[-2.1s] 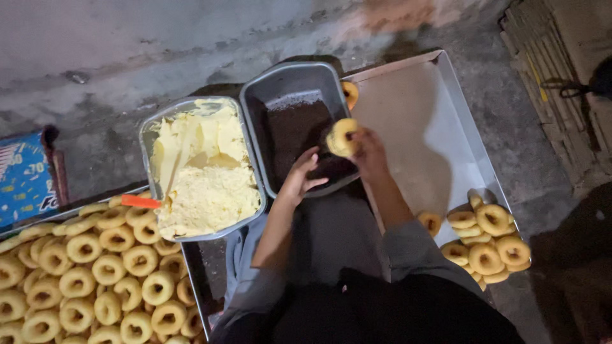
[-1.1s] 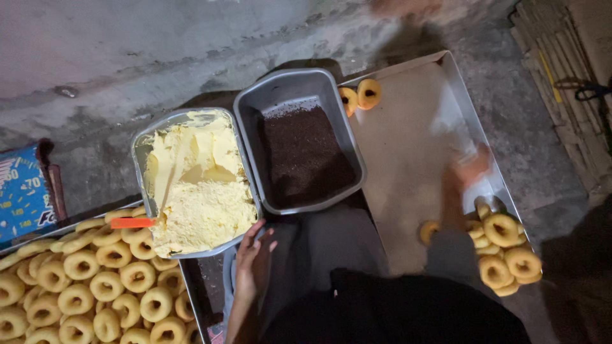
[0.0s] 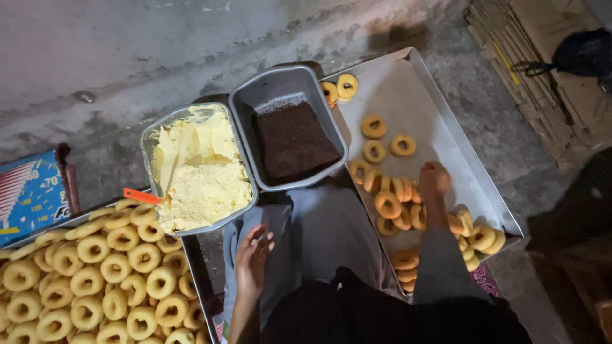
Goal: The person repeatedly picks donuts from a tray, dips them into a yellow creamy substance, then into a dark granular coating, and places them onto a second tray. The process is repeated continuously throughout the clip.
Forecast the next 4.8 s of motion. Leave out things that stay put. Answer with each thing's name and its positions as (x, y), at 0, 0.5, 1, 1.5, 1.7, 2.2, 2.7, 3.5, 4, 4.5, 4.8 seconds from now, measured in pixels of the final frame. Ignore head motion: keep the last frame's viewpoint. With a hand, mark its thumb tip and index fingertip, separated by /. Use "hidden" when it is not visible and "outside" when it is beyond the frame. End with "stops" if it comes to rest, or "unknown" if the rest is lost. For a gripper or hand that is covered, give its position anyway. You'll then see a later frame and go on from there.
golden ring donut: (374, 127) (374, 127) (357, 138) (233, 237) (216, 250) (208, 249) (200, 254) (190, 259) (200, 252) (232, 234) (265, 180)
golden ring donut: (403, 145) (392, 131) (367, 144) (267, 203) (232, 245) (190, 221) (189, 229) (200, 259) (212, 250) (230, 226) (300, 159)
left hand: (254, 241)/(259, 226) (236, 244)/(241, 232) (252, 233)/(258, 223) (234, 233)/(235, 223) (204, 249)/(220, 232) (194, 258)/(210, 240) (183, 259)/(201, 238) (191, 260)/(195, 243) (203, 256)/(213, 242) (225, 234)/(235, 219) (264, 182)/(268, 176)
right hand: (423, 162)/(428, 159) (393, 123)/(396, 128) (367, 143)/(380, 134) (276, 207)/(275, 188) (237, 247)/(239, 237) (202, 235)/(193, 230) (202, 240)/(195, 236) (216, 260)/(213, 250) (228, 254)/(225, 237) (252, 230)/(241, 225) (300, 160)/(296, 153)

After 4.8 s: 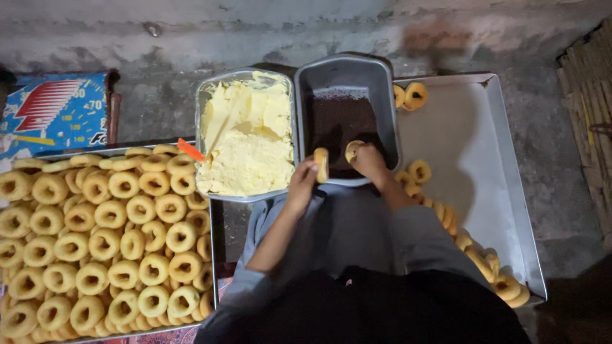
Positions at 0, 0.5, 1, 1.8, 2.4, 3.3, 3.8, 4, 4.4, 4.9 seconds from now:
golden ring donut: (321, 164) (338, 145) (358, 142) (402, 120) hidden hidden hidden hidden hidden hidden
golden ring donut: (356, 152) (369, 139) (364, 135) (406, 115) (401, 121) stops
golden ring donut: (419, 172) (419, 172) (419, 172) (419, 175) (418, 178) (296, 208) (237, 215) (248, 213) stops
golden ring donut: hidden hidden hidden hidden (412, 201) (309, 205) (253, 235) (258, 176) (240, 205) (245, 202)
left hand: (317, 166)/(320, 161) (330, 141)/(336, 141) (344, 136)/(353, 131) (284, 195)/(287, 184) (278, 209)/(279, 198) (278, 214)/(295, 206) (234, 225)/(235, 221) (224, 222)/(237, 211) (228, 218)/(242, 203) (232, 218)/(243, 205)
right hand: (351, 152)/(350, 145) (376, 143)/(373, 133) (374, 135)/(374, 127) (408, 117)/(418, 119) (415, 174)/(414, 173) (309, 211)/(313, 190) (254, 237)/(252, 223) (264, 188)/(257, 175) (251, 219)/(242, 213) (250, 221)/(240, 212)

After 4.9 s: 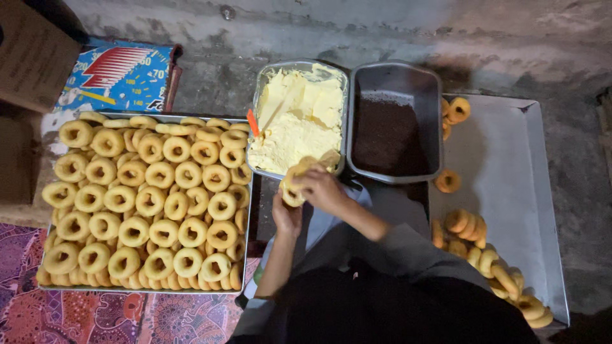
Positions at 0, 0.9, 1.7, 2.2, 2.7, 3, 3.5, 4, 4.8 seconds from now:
golden ring donut: (292, 193) (307, 181) (390, 135) (413, 135) (461, 151) hidden hidden hidden hidden
golden ring donut: (302, 173) (327, 148) (422, 141) (416, 127) (465, 146) (446, 150) stops
golden ring donut: (447, 181) (447, 181) (447, 181) (447, 181) (447, 181) (447, 181) (451, 190) (430, 218) (288, 204)
golden ring donut: hidden hidden hidden hidden hidden hidden (459, 218) (448, 228) (322, 143)
left hand: (278, 190)/(290, 180) (292, 187)/(300, 177) (380, 143)/(378, 144) (390, 136)/(399, 134) (368, 148)/(370, 144) (347, 162)/(349, 157) (343, 168)/(345, 162) (350, 187)/(354, 182) (267, 196)/(290, 192)
right hand: (301, 193)/(294, 182) (322, 163)/(319, 156) (432, 142)/(428, 136) (427, 130)/(437, 117) (466, 148)/(467, 146) (442, 152)/(451, 147) (456, 185)/(463, 184) (439, 216)/(447, 208) (322, 155)/(315, 152)

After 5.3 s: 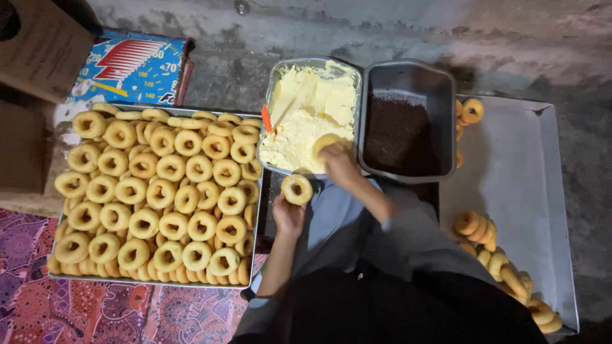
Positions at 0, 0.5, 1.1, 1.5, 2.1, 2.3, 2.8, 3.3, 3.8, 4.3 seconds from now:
golden ring donut: (296, 189) (297, 189) (317, 184) (374, 158) (400, 137) (412, 136) (455, 144) (499, 117) (489, 114) (489, 114)
golden ring donut: (328, 147) (325, 150) (327, 174) (404, 156) (430, 141) (411, 131) (454, 143) (498, 114) (491, 107) (491, 107)
left hand: (281, 191)/(292, 182) (278, 190)/(293, 180) (303, 182)/(316, 175) (369, 157)/(370, 158) (384, 138)/(395, 136) (393, 140)/(405, 136) (411, 145)/(411, 141) (333, 177)/(335, 171) (335, 183)/(336, 173) (329, 199)/(333, 191)
right hand: (327, 161)/(319, 156) (321, 163)/(314, 159) (335, 186)/(330, 180) (404, 156)/(403, 151) (443, 141)/(441, 136) (422, 138)/(424, 129) (477, 145)/(466, 141) (511, 110)/(506, 110) (489, 134)/(518, 137) (469, 216)/(477, 212)

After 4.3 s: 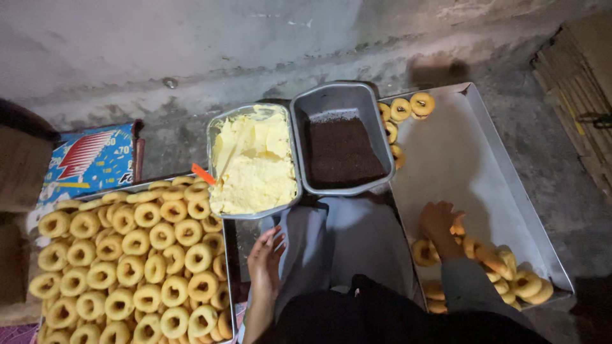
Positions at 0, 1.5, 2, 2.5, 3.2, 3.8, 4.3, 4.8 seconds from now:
golden ring donut: hidden (245, 233) (248, 232) (253, 224) (330, 164) (329, 159) (411, 141) (402, 132)
golden ring donut: (455, 226) (260, 184) (259, 191) (255, 226) (355, 160) (332, 151) (412, 135) (404, 127)
left hand: (268, 241)/(273, 231) (224, 240)/(237, 226) (228, 236)/(239, 223) (241, 227)/(253, 216) (330, 171)/(327, 168) (323, 162)/(329, 155) (337, 161)/(335, 153) (309, 171)/(308, 162)
right hand: (425, 212)/(433, 206) (259, 193)/(250, 189) (253, 200)/(246, 195) (263, 234)/(252, 228) (362, 156)/(359, 151) (336, 159)/(333, 146) (418, 136)/(420, 136) (408, 125)/(422, 129)

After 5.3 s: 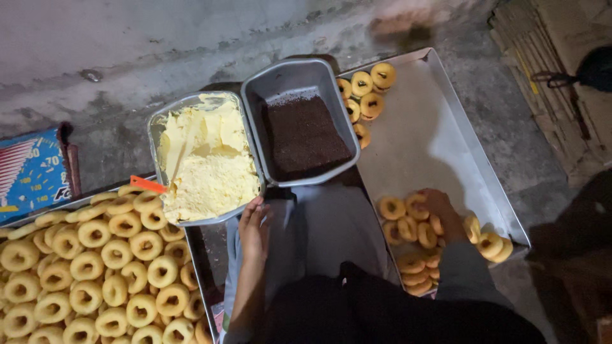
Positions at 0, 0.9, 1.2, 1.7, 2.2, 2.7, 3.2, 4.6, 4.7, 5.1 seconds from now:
golden ring donut: (391, 207) (291, 226) (260, 237) (224, 240) (228, 234) (231, 233) (237, 230) (297, 156) (298, 167) (296, 154)
golden ring donut: (419, 205) (296, 229) (252, 241) (208, 194) (216, 198) (211, 240) (227, 244) (319, 148) (319, 146) (300, 144)
left hand: (258, 208)/(258, 198) (271, 233)/(289, 221) (237, 245)/(256, 228) (193, 256)/(206, 243) (204, 247)/(212, 233) (217, 241)/(222, 228) (214, 245)/(230, 228) (293, 165)/(285, 156) (292, 168)/(294, 162) (284, 157)/(294, 151)
right hand: (412, 201)/(416, 185) (299, 232)/(295, 213) (253, 245)/(243, 234) (213, 203)/(202, 203) (220, 210)/(211, 210) (218, 244)/(208, 237) (239, 256)/(222, 241) (329, 144)/(325, 141) (333, 141)/(326, 138) (306, 154)/(300, 144)

